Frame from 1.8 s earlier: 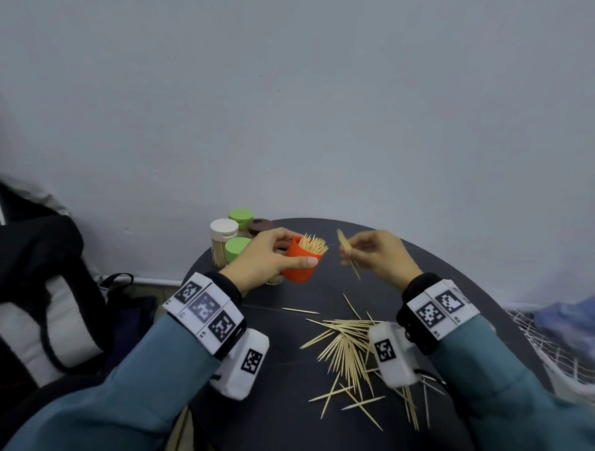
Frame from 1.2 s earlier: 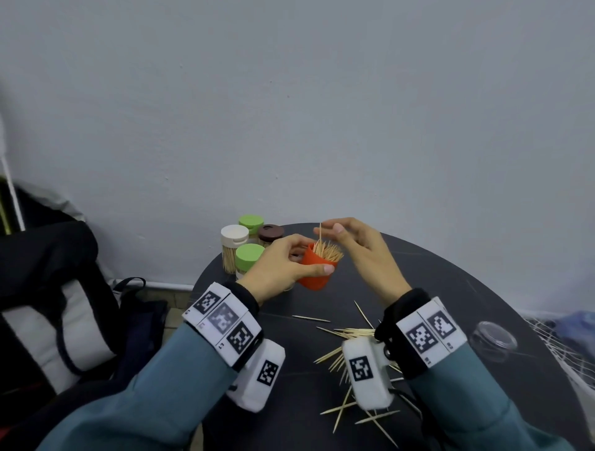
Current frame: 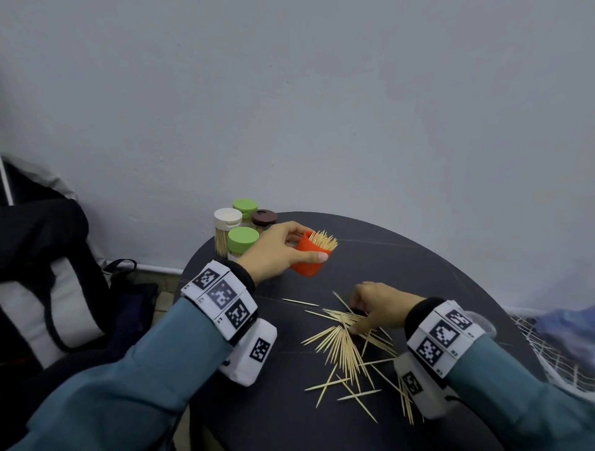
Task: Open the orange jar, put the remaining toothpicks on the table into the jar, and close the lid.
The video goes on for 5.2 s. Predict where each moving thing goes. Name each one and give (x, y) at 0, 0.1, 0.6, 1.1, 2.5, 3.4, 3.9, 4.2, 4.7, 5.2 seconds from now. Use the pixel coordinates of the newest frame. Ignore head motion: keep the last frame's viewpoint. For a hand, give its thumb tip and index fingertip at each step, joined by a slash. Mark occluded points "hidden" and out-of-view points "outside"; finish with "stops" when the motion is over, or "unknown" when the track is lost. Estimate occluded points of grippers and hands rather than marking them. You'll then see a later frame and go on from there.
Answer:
orange toothpick jar: (311, 255) (310, 254) (315, 257) (315, 260) (305, 257) (287, 247) (298, 255) (299, 256) (297, 254) (294, 257)
bunch of toothpicks: (351, 319) (351, 317) (350, 318) (345, 309) hidden hidden hidden hidden hidden hidden
bunch of toothpicks: (341, 347) (341, 347) (341, 347) (341, 347) (341, 347) (341, 347) (339, 343) (331, 339) (329, 320) (345, 276)
left hand: (324, 253)/(315, 229) (323, 251)/(314, 228) (330, 256)/(319, 233) (330, 258)/(319, 235) (319, 255)/(310, 231) (302, 244)/(292, 220) (312, 252)/(303, 229) stops
right hand: (346, 328)/(350, 303) (346, 322)/(347, 308) (346, 318)/(346, 312) (348, 309)/(348, 304) (347, 248)/(344, 245) (306, 313)/(292, 307) (353, 356)/(310, 327) (331, 346)/(318, 331) (328, 317)/(327, 311) (341, 279)/(342, 278)

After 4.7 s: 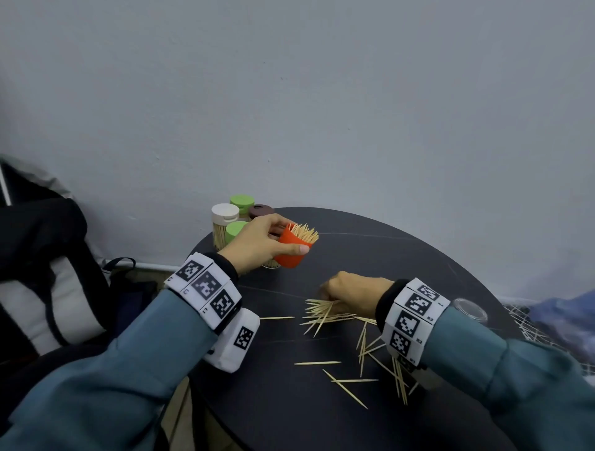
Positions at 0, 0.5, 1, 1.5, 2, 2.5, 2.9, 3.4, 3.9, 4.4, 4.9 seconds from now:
orange toothpick jar: (294, 246) (290, 249) (297, 252) (295, 251) (272, 247) (204, 254) (215, 253) (268, 247) (304, 251) (307, 253) (322, 254)
bunch of toothpicks: (326, 310) (341, 267) (324, 210) (306, 233) hidden hidden hidden hidden hidden hidden hidden
wooden toothpick: hidden hidden (277, 340) (277, 340) (277, 340) (261, 338) hidden hidden hidden hidden hidden
left hand: (306, 244)/(297, 221) (305, 246)/(296, 222) (310, 251)/(301, 228) (308, 250)/(301, 226) (285, 246)/(275, 221) (221, 253)/(210, 229) (230, 252)/(221, 227) (282, 248)/(273, 224) (318, 251)/(309, 226) (322, 252)/(313, 227) (337, 255)/(327, 230)
right hand: (325, 307)/(324, 302) (337, 270)/(338, 268) (323, 200)/(320, 204) (314, 212)/(302, 213) (299, 244)/(292, 229) (264, 335)/(253, 313) (274, 310)/(268, 313) (319, 302)/(307, 292) (355, 301)/(345, 292) (365, 326)/(354, 295) (359, 308)/(359, 307)

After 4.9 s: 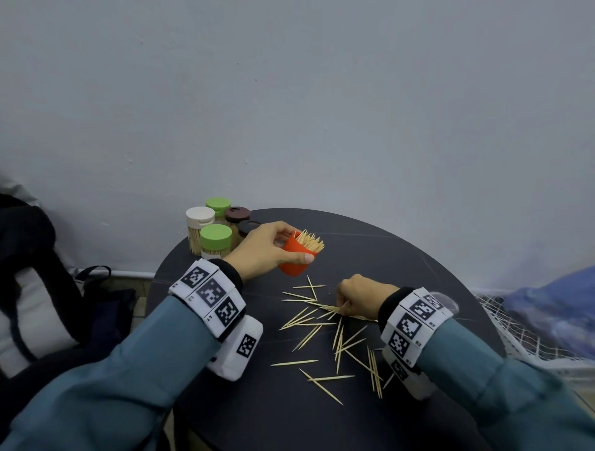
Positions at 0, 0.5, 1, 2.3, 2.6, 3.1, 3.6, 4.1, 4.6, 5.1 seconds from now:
orange toothpick jar: (297, 255) (309, 257) (304, 258) (303, 261) (293, 254) (282, 251) (284, 254) (283, 255) (287, 254) (293, 257)
bunch of toothpicks: (337, 310) (333, 303) (335, 291) (310, 240) hidden hidden hidden hidden hidden hidden
bunch of toothpicks: hidden hidden hidden hidden (302, 320) (302, 320) (300, 317) (298, 313) (313, 284) (342, 235)
left hand: (312, 255)/(302, 231) (324, 258)/(314, 234) (319, 259)/(309, 233) (318, 262)/(309, 238) (308, 253)/(300, 230) (295, 250)/(286, 226) (299, 254)/(290, 229) (298, 255)/(289, 231) (301, 255)/(293, 232) (308, 258)/(300, 233)
right hand: (337, 306)/(337, 305) (334, 298)/(336, 294) (337, 289)/(334, 287) (310, 240)/(308, 234) (323, 215)/(320, 207) (307, 293)/(299, 279) (300, 325)/(295, 299) (300, 309)/(303, 300) (314, 282)/(315, 280) (336, 221)/(334, 226)

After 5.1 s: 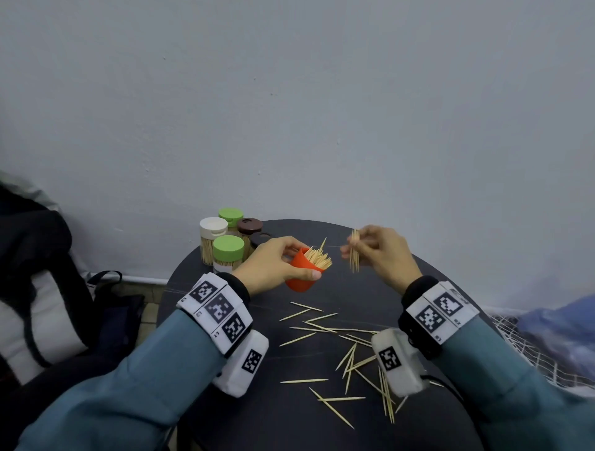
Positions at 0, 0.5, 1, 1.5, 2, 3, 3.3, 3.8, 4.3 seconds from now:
orange toothpick jar: (304, 271) (306, 268) (299, 265) (289, 260) (289, 263) (294, 263) (297, 266) (299, 271) (302, 271)
bunch of toothpicks: (354, 250) (323, 247) hidden hidden hidden hidden hidden hidden hidden
bunch of toothpicks: (318, 327) (318, 327) (318, 327) (318, 327) (311, 321) (325, 286) (340, 238) (309, 246) (309, 250)
left hand: (320, 273)/(312, 247) (320, 268)/(311, 246) (313, 266)/(303, 244) (303, 258)/(290, 234) (305, 262)/(293, 237) (310, 264)/(299, 238) (313, 266)/(302, 241) (314, 275)/(305, 249) (317, 274)/(307, 248)
right hand: (349, 236)/(347, 241) (331, 224)/(320, 225) (316, 234)/(304, 221) (309, 316)/(309, 285) (312, 317)/(308, 312) (338, 287)/(338, 288) (359, 239)/(354, 241) (308, 248)/(298, 242) (311, 235)/(305, 230)

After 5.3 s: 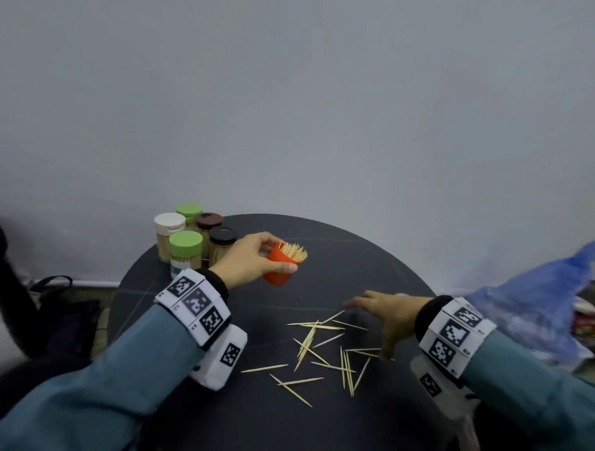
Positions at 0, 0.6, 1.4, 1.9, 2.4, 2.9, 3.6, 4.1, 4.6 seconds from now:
bunch of toothpicks: (366, 352) (352, 332) (344, 329) (320, 256) (288, 242) (293, 249) hidden hidden hidden
bunch of toothpicks: (307, 342) (307, 342) (307, 342) (307, 342) (307, 342) (307, 342) (307, 343) (306, 331) (301, 327)
right hand: (381, 357)/(340, 301) (355, 334)/(344, 316) (350, 335)/(352, 330) (333, 265)/(333, 264) (288, 245)/(281, 241) (298, 238)/(291, 235) (305, 355)/(296, 318) (300, 328)/(296, 323) (302, 331)/(305, 322)

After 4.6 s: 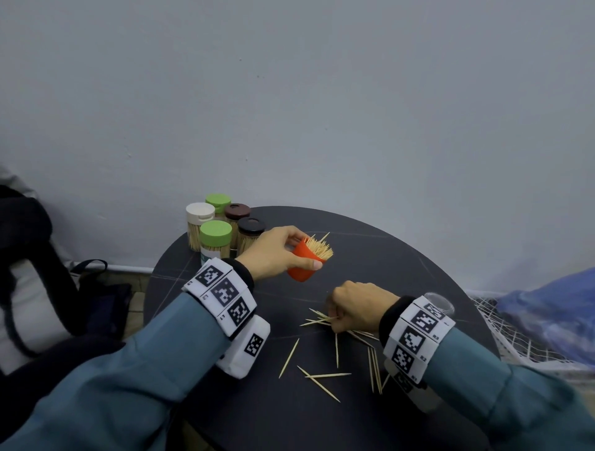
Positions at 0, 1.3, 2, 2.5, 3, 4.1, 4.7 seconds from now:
bunch of toothpicks: (327, 320) (323, 236) (321, 238) (318, 239) hidden hidden hidden
bunch of toothpicks: (375, 370) (375, 370) (375, 370) (375, 370) (375, 370) (358, 358) (338, 331)
right hand: (328, 324)/(330, 315) (318, 244)/(307, 235) (316, 245)/(315, 238) (318, 233)/(315, 226) (306, 231)/(298, 230) (360, 359)/(333, 310) (344, 332)/(341, 324)

